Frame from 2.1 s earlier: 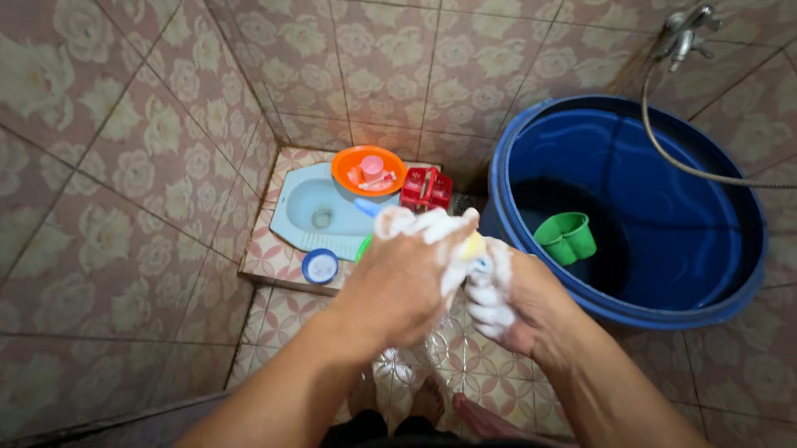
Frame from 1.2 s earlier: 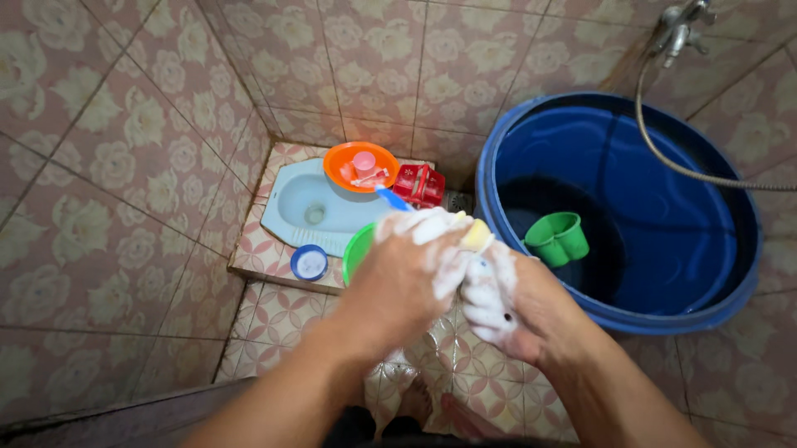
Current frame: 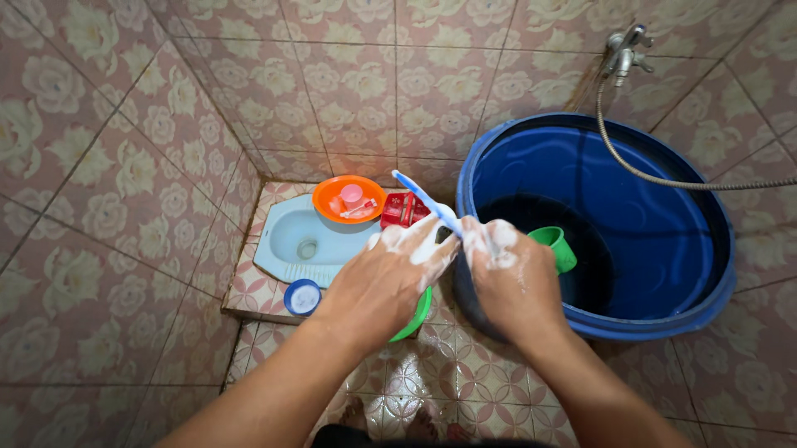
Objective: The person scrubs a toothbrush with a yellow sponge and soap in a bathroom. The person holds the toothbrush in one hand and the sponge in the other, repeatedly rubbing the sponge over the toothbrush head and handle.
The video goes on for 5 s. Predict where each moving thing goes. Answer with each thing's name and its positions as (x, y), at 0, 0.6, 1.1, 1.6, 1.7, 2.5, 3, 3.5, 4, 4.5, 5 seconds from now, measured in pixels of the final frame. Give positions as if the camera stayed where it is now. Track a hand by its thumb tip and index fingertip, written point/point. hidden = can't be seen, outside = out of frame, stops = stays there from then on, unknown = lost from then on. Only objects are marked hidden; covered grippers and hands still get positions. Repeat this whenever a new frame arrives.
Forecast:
yellow sponge: (445, 224) (461, 210) (471, 219) (431, 204) (450, 220) (412, 218) (474, 240) (471, 233) (469, 221) (497, 209) (466, 208)
blue toothbrush: (438, 212) (462, 241) (466, 239) (460, 236) (454, 237) (461, 237) (497, 249) (505, 269) (505, 287) (485, 261) (487, 215)
left hand: (420, 275)/(455, 237) (450, 239)/(464, 201) (453, 253)/(478, 214) (415, 234)/(433, 187) (433, 262)/(453, 204) (399, 248)/(402, 208) (477, 260)/(477, 244) (469, 259)/(476, 235) (456, 245)/(473, 218) (486, 242)/(498, 220) (476, 232)/(467, 190)
right hand: (470, 228)/(476, 242) (480, 245)/(483, 250) (481, 241)/(487, 248) (493, 229)/(499, 251) (490, 227)/(497, 245) (529, 226)/(527, 241) (508, 218)/(505, 241) (524, 198)/(507, 214) (516, 201)/(499, 221) (520, 190)/(498, 188) (500, 178)/(475, 178)

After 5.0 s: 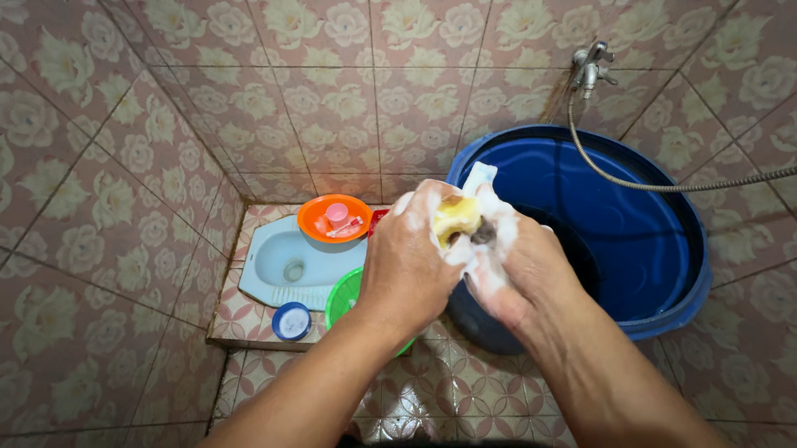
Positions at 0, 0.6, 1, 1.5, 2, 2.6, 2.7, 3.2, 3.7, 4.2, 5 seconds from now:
yellow sponge: (456, 218) (441, 210) (421, 251) (426, 275) (406, 243) (410, 213) (456, 214) (434, 198) (427, 216) (427, 232) (397, 226)
blue toothbrush: (476, 224) (477, 214) (450, 243) (451, 271) (428, 255) (425, 247) (406, 230) (383, 220) (396, 225) (406, 241) (415, 241)
left hand: (466, 239)/(455, 201) (458, 239)/(447, 209) (414, 271)/(426, 236) (412, 294)/(429, 264) (397, 258)/(404, 228) (394, 230)/(389, 185) (448, 245)/(442, 202) (421, 228)/(413, 203) (423, 250)/(414, 220) (410, 250)/(421, 219) (390, 254)/(397, 233)
right hand: (485, 189)/(462, 190) (478, 177)/(466, 186) (467, 233)/(463, 246) (450, 248)/(452, 274) (454, 246)/(475, 260) (449, 223)/(449, 255) (448, 232)/(434, 237) (434, 224)/(421, 244) (441, 230)/(425, 242) (462, 222)/(463, 240) (448, 219)/(441, 249)

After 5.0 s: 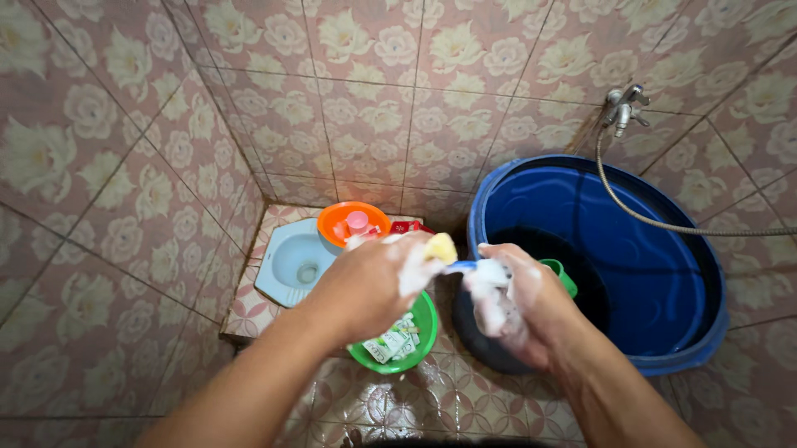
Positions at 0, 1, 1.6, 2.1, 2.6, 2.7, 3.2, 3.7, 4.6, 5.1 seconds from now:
yellow sponge: (438, 250) (407, 211) (471, 238) (407, 214) (446, 264) (439, 256) (471, 245) (461, 243) (386, 221) (454, 270)
blue toothbrush: (451, 265) (428, 250) (429, 237) (442, 238) (456, 281) (450, 273) (432, 241) (443, 252) (422, 251) (449, 287)
left hand: (431, 278)/(437, 256) (411, 225)/(405, 206) (450, 267)/(471, 232) (396, 233)/(407, 210) (438, 287)/(433, 270) (437, 282)/(422, 266) (455, 264)/(466, 232) (442, 273)/(446, 233) (393, 238)/(394, 228) (448, 289)/(454, 256)
right hand: (486, 246)/(478, 276) (483, 237)/(473, 261) (494, 228)/(481, 254) (498, 232)/(491, 245) (464, 247)/(464, 294) (469, 248)/(472, 305) (484, 223)/(488, 283) (479, 220)/(473, 281) (469, 212)/(454, 256) (481, 254)/(466, 294)

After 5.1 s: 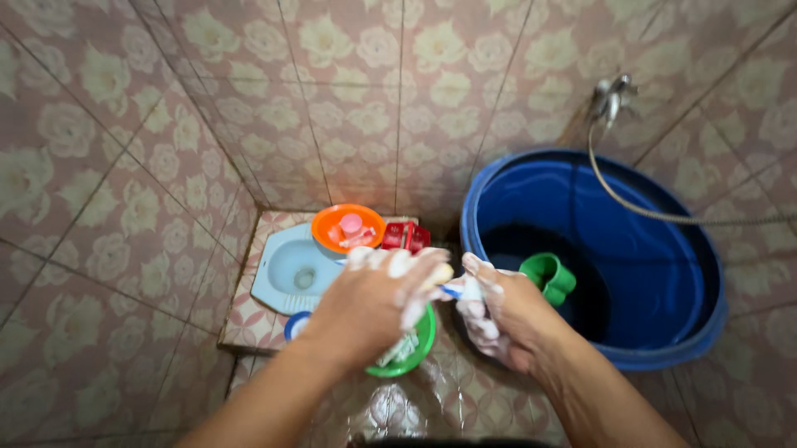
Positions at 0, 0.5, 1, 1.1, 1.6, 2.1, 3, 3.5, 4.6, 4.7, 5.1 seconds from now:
yellow sponge: (440, 274) (403, 315) (400, 372) (413, 373) (386, 309) (341, 263) (338, 265) (343, 247) (373, 244) (372, 242) (349, 264)
blue toothbrush: (438, 290) (447, 331) (454, 351) (452, 343) (408, 317) (360, 262) (376, 234) (374, 221) (374, 241) stops
left hand: (434, 293)/(439, 258) (405, 332)/(401, 319) (412, 364)/(416, 356) (424, 364)/(428, 356) (395, 303)/(395, 292) (355, 259)/(360, 254) (344, 252)/(348, 252) (349, 235)/(348, 236) (375, 237)/(374, 236) (374, 236)/(368, 232) (350, 258)/(353, 258)
right hand: (470, 255)/(456, 296) (490, 309)/(483, 339) (488, 316)/(478, 326) (471, 316)/(457, 328) (410, 328)/(414, 351) (402, 301)/(407, 307) (444, 278)/(435, 286) (427, 278)/(419, 287) (370, 313)/(374, 299) (373, 324)/(378, 317) (395, 332)/(396, 330)

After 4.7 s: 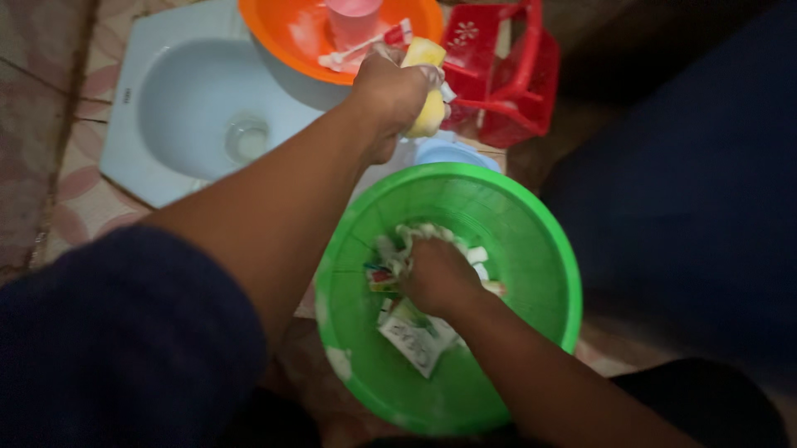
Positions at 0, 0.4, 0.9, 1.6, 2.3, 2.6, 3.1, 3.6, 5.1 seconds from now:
yellow sponge: (425, 87) (358, 144) (350, 179) (519, 295) hidden hidden hidden hidden hidden
teal and white toothbrush: hidden hidden (461, 225) (593, 249) hidden hidden hidden hidden hidden
left hand: (433, 72)/(417, 57) (363, 129)/(370, 126) (353, 167)/(356, 153) (553, 338)/(539, 292) unknown
right hand: (402, 278)/(411, 256) (441, 284)/(442, 275) (447, 230)/(452, 220) (589, 235)/(543, 241) unknown

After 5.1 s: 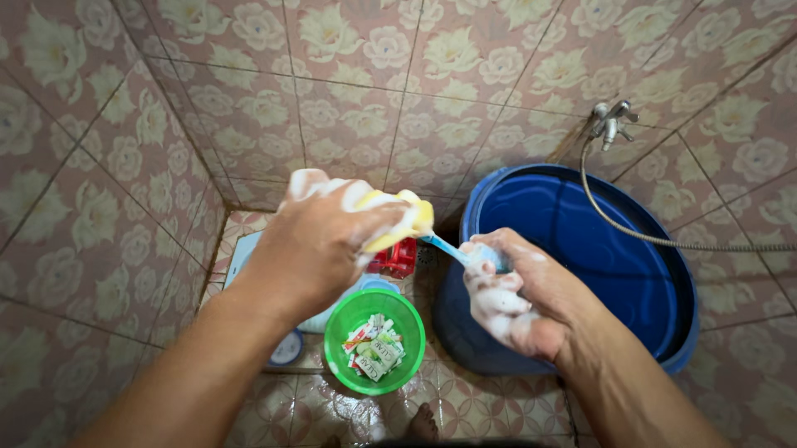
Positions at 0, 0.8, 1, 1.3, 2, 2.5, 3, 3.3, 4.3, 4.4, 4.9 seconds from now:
yellow sponge: (398, 219) (434, 289) (393, 267) (450, 307) (417, 248) (456, 253) (446, 263) (471, 268) (381, 190) (430, 221) (460, 253)
teal and white toothbrush: (432, 239) (406, 288) (425, 300) (415, 305) (439, 276) (463, 276) (461, 272) (473, 278) (434, 246) (448, 253) (457, 272)
left hand: (379, 241)/(409, 218) (434, 312)/(432, 278) (400, 289)/(400, 259) (443, 322)/(447, 302) (401, 281)/(418, 254) (440, 300)/(463, 250) (439, 299)/(448, 258) (473, 296)/(458, 266) (386, 202)/(380, 183) (421, 253)/(408, 202) (445, 278)/(446, 258)
right hand: (480, 238)/(480, 253) (475, 270)/(470, 313) (485, 285)/(490, 311) (475, 298)/(485, 316) (499, 249)/(515, 274) (506, 251)/(504, 270) (516, 253)/(528, 263) (510, 256)/(521, 274) (480, 254)/(484, 296) (477, 246)/(479, 291) (524, 220)/(487, 290)

